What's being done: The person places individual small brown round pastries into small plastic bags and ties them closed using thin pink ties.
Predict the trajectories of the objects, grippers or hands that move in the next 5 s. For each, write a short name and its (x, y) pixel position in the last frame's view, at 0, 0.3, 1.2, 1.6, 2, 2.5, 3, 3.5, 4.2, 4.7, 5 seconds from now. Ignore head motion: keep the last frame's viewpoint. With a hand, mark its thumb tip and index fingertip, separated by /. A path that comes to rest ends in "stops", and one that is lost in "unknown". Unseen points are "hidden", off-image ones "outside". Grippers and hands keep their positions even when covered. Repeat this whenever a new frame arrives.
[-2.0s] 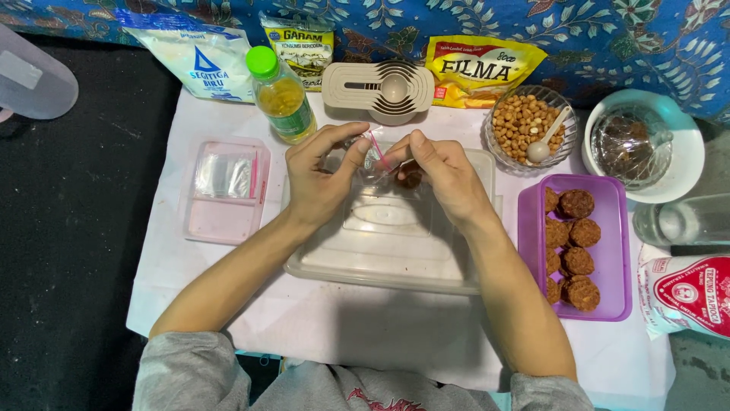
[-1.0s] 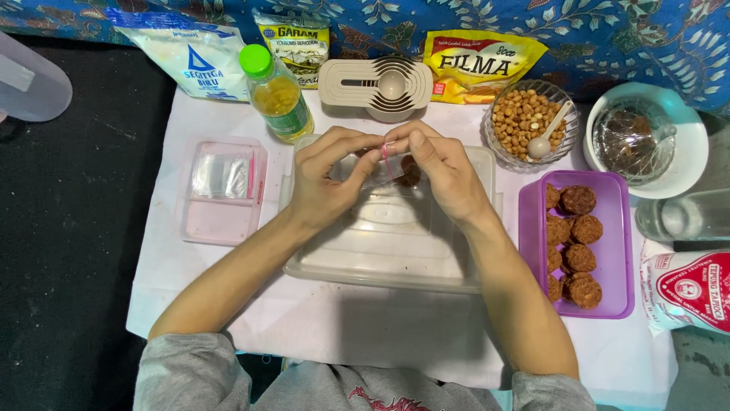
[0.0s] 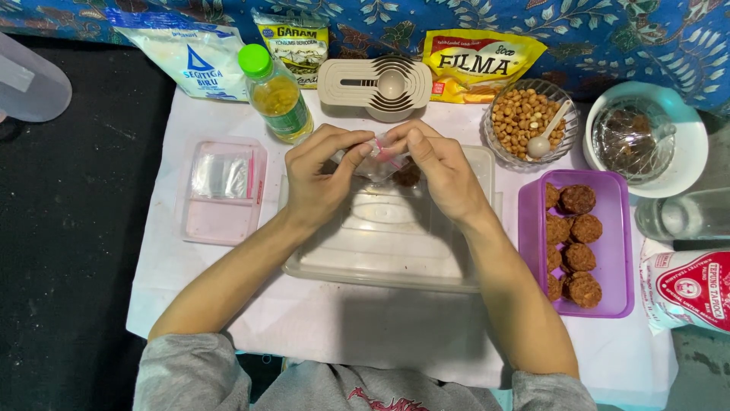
small clear plastic bag with pink strip: (378, 161) (372, 158) (388, 166) (390, 166) (393, 161) (397, 148) (399, 144) (405, 141) (409, 143) (407, 140) (400, 137)
left hand: (367, 142)/(372, 133) (362, 137)/(365, 127) (386, 157)/(389, 159) (384, 154)/(386, 157) (384, 153)/(386, 154) (377, 148)/(378, 150) (380, 150)/(376, 140) (371, 142)/(378, 143) (381, 150)/(384, 153) (383, 150)/(380, 142) (376, 147)/(369, 152)
right hand: (410, 131)/(377, 153) (401, 134)/(382, 161) (393, 142)/(391, 154) (395, 140)/(393, 149) (407, 130)/(401, 139) (423, 121)/(415, 130) (428, 117)/(420, 126) (441, 108)/(432, 118) (448, 106)/(438, 117) (446, 105)/(430, 114) (443, 108)/(428, 116)

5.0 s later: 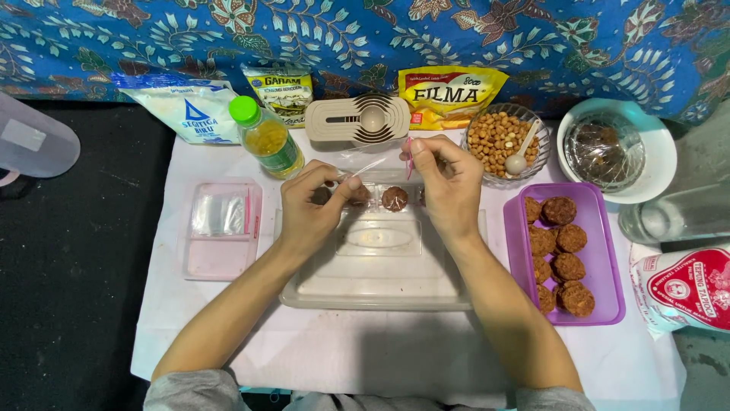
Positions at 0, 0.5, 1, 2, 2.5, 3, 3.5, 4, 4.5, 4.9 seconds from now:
small clear plastic bag with pink strip: (380, 168) (358, 168) (350, 164) (339, 180) (342, 177) (343, 175) (356, 157) (364, 183) (361, 194) (360, 192)
left hand: (359, 178)/(353, 183) (347, 167)/(347, 171) (351, 175)/(356, 167) (371, 181)/(366, 178) (371, 183)/(369, 175) (367, 179)/(370, 176) (338, 171)/(279, 126) (358, 179)/(351, 156) (356, 177)/(360, 169) (350, 175)/(355, 167)
right hand: (415, 139)/(403, 147) (383, 167)/(379, 161) (386, 163)/(380, 162) (379, 171)/(369, 167) (377, 176)/(369, 173) (376, 176)/(373, 172) (386, 164)/(383, 163) (373, 176)/(366, 170) (366, 184)/(355, 182) (368, 183)/(356, 176)

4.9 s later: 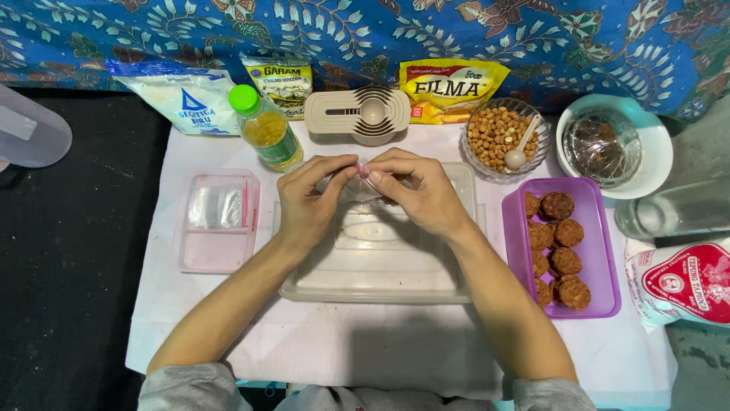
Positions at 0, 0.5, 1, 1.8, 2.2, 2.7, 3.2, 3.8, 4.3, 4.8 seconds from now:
right hand: (371, 175)/(358, 168) (372, 173)/(357, 168) (370, 177)/(361, 188) (385, 158)/(364, 175) (384, 159)/(364, 173) (384, 160)/(365, 177) (382, 158)/(366, 184) (383, 158)/(366, 173) (380, 161)/(367, 188) (371, 172)/(367, 178)

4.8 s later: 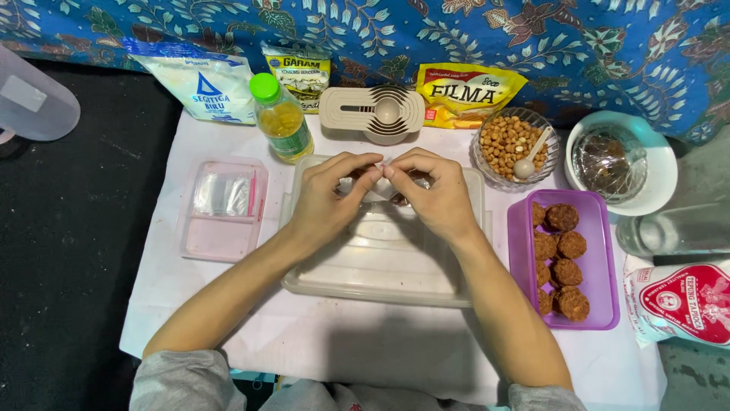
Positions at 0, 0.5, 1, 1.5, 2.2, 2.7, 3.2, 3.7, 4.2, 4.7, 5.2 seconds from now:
small clear plastic bag with pink strip: (381, 184) (384, 189) (384, 196) (390, 198) (398, 182) (398, 172) (401, 165) (405, 161) (399, 158) (388, 156) (375, 161)
left hand: (380, 171)/(384, 158) (378, 186)/(383, 184) (386, 188)/(391, 185) (385, 191)/(386, 193) (386, 194)/(383, 197) (378, 176)/(376, 177) (379, 172)/(381, 163) (380, 182)/(380, 172) stops
right hand: (385, 171)/(381, 176) (390, 170)/(385, 178) (389, 169)/(384, 178) (392, 163)/(388, 174) (416, 147)/(409, 157) (425, 137)/(417, 148) (428, 134)/(419, 140) (437, 131)/(427, 135) (429, 133)/(418, 135) (420, 138)/(412, 137) (408, 147)/(400, 144)

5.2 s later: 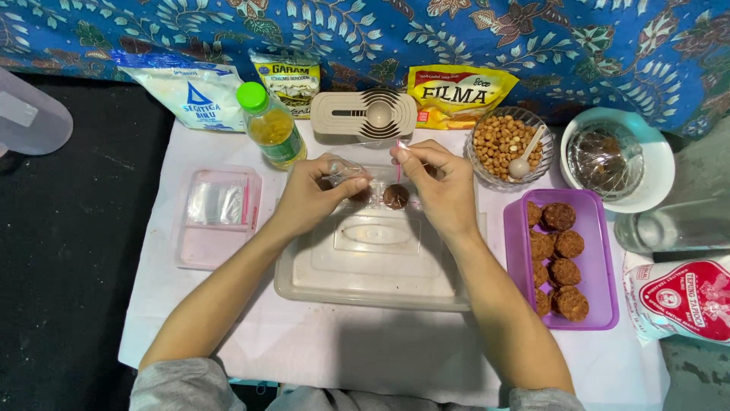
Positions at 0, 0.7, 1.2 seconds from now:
right hand: (399, 152)/(390, 150) (391, 157)/(382, 156) (387, 165)/(379, 161)

